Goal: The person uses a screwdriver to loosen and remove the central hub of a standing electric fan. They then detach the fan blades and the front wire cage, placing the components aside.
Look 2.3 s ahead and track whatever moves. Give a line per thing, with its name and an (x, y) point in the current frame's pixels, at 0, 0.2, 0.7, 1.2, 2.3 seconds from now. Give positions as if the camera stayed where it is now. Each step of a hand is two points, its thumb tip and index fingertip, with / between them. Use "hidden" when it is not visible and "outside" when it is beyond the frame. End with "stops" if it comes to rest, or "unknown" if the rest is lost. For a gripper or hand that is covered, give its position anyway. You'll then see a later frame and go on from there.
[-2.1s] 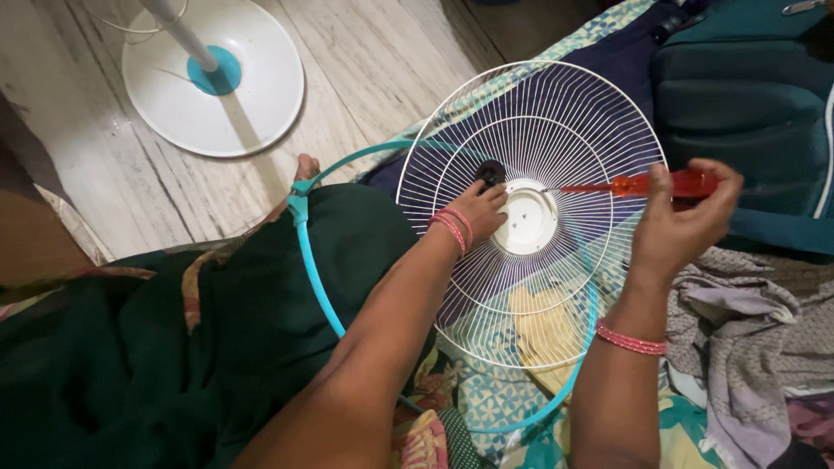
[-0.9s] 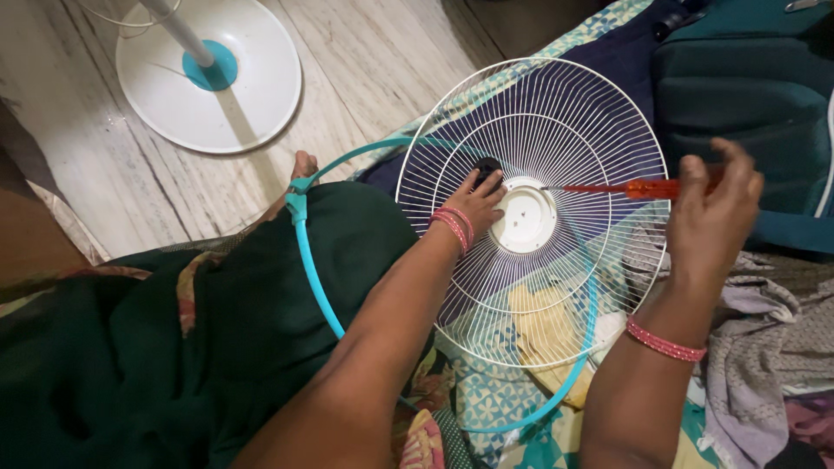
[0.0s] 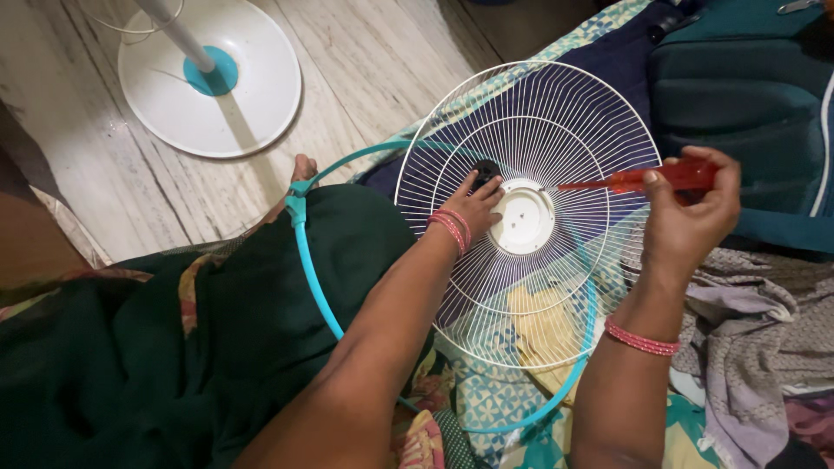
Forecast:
right hand: (648, 177)/(686, 156) (662, 191)/(686, 171) (664, 181)/(708, 166) (667, 162)/(679, 149) (651, 177)/(668, 160)

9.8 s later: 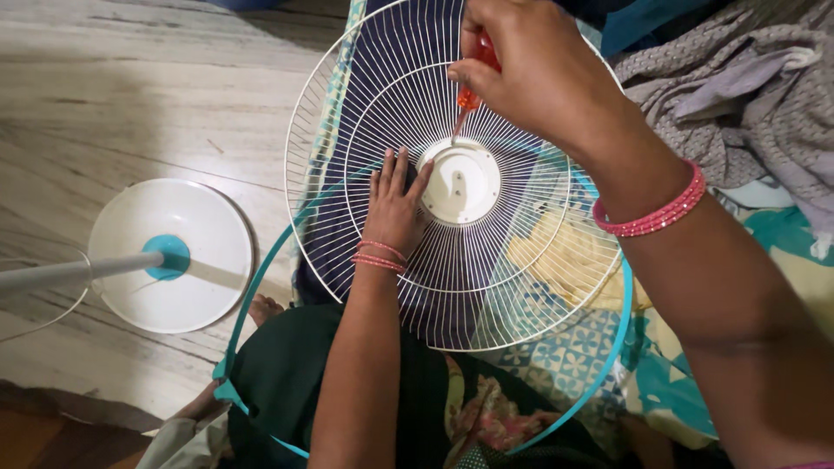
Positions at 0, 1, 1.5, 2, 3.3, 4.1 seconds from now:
red-handled screwdriver: (469, 96) (495, 90) (496, 98) (494, 105) (488, 92) (498, 95)
right hand: (449, 70)/(475, 48) (520, 81)/(501, 83) (500, 82)/(496, 60) (503, 89)/(490, 54) (486, 75)/(505, 58) (493, 90)/(508, 57)

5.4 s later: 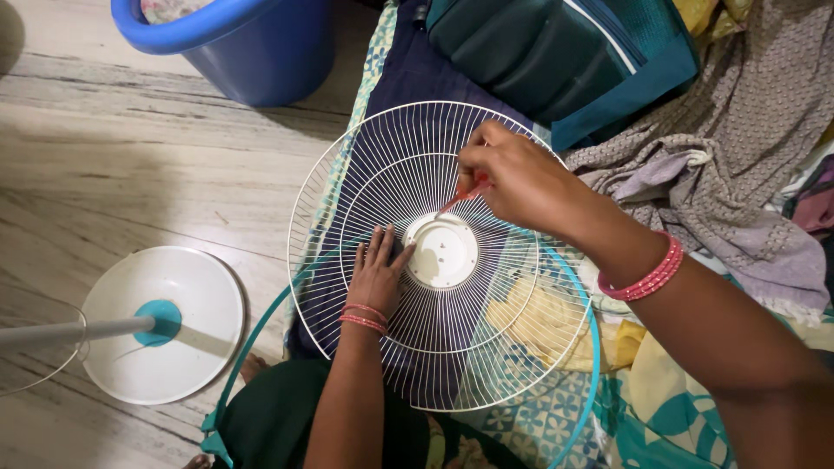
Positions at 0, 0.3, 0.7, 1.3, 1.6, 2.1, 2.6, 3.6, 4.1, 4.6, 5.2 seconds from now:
red-handled screwdriver: (469, 189) (463, 192) (460, 190) (463, 186) (459, 186) (462, 195) (468, 193) (470, 213) (474, 219) (474, 224) (472, 226)
left hand: (400, 285)/(415, 242) (401, 287)/(414, 242) (399, 286)/(416, 242) (402, 288)/(413, 238) (400, 291)/(413, 239) (404, 292)/(413, 240) (402, 289)/(412, 241) (417, 295)/(425, 247) (409, 276)/(428, 240) (381, 274)/(417, 229) (379, 266)/(409, 228)
right hand: (473, 187)/(467, 184) (455, 179)/(466, 154) (452, 172)/(473, 164) (458, 171)/(473, 152) (463, 188)/(446, 165) (457, 186)/(464, 161) (475, 180)/(462, 178) (492, 198)/(472, 200) (487, 207)/(473, 205) (487, 209)/(477, 202) (475, 210)/(477, 202)

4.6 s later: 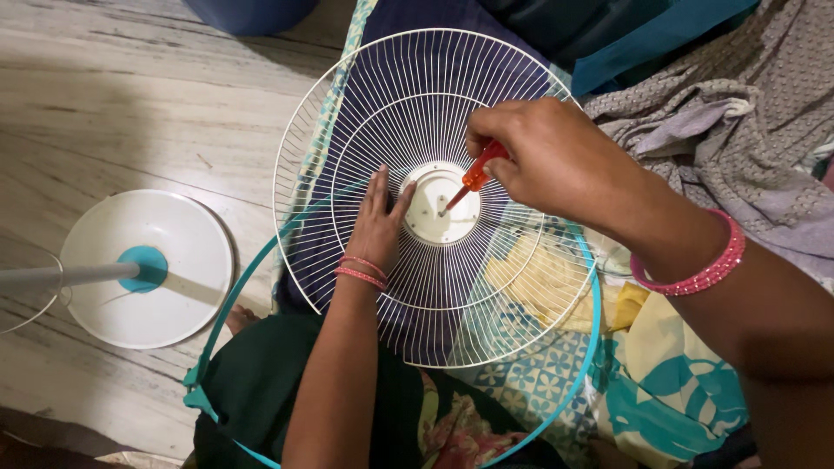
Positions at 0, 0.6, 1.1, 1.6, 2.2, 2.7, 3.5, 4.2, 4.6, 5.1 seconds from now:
red-handled screwdriver: (477, 176) (474, 179) (479, 179) (476, 181) (477, 180) (446, 168) (189, 236) hidden outside outside
left hand: (376, 230)/(415, 183) (374, 222)/(407, 181) (386, 227)/(387, 190) (372, 228)/(386, 186) (391, 231)/(393, 194) (413, 200)/(423, 170) (96, 230)/(73, 197) outside unknown
right hand: (492, 159)/(482, 150) (479, 159)/(482, 150) (480, 163)/(484, 150) (479, 169)/(483, 157) (485, 169)/(483, 151) (459, 157)/(459, 132) (360, 178)/(339, 82) outside outside outside

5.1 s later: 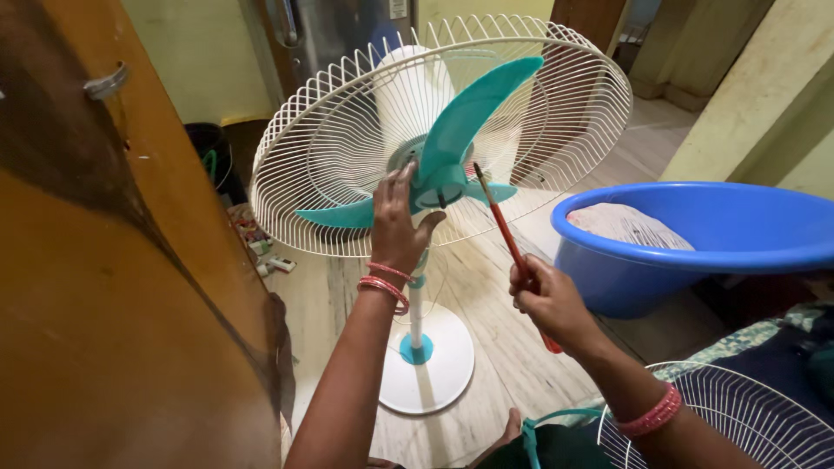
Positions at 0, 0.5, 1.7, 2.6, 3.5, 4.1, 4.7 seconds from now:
red-handled screwdriver: (521, 267) (507, 260) outside outside outside hidden hidden
left hand: (446, 217)/(411, 164) (433, 208)/(422, 180) (636, 433)/(642, 434) outside (647, 403)/(659, 395) (450, 251)/(440, 227) (440, 229)/(416, 174)
right hand: (518, 297)/(514, 285) (502, 288)/(494, 272) outside outside (667, 457)/(661, 435) (534, 289)/(535, 264) (454, 225)/(463, 174)

